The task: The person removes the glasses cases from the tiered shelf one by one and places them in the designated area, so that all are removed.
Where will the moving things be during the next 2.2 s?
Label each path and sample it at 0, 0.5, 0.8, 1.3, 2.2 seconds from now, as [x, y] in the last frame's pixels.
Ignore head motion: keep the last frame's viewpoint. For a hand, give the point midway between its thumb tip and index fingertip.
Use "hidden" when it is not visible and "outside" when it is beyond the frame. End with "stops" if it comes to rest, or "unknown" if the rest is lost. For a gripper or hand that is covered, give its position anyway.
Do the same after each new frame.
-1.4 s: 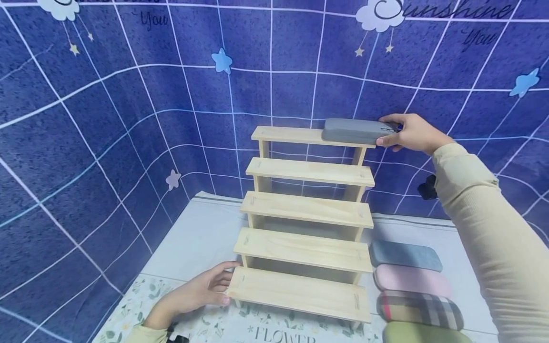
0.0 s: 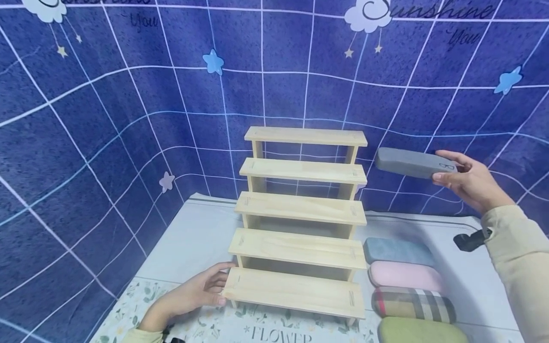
gray glasses case: [415, 164] [405, 199] [400, 211] [391, 226] [387, 228]
right hand: [429, 165] [416, 197] [410, 207] [400, 222] [390, 227]

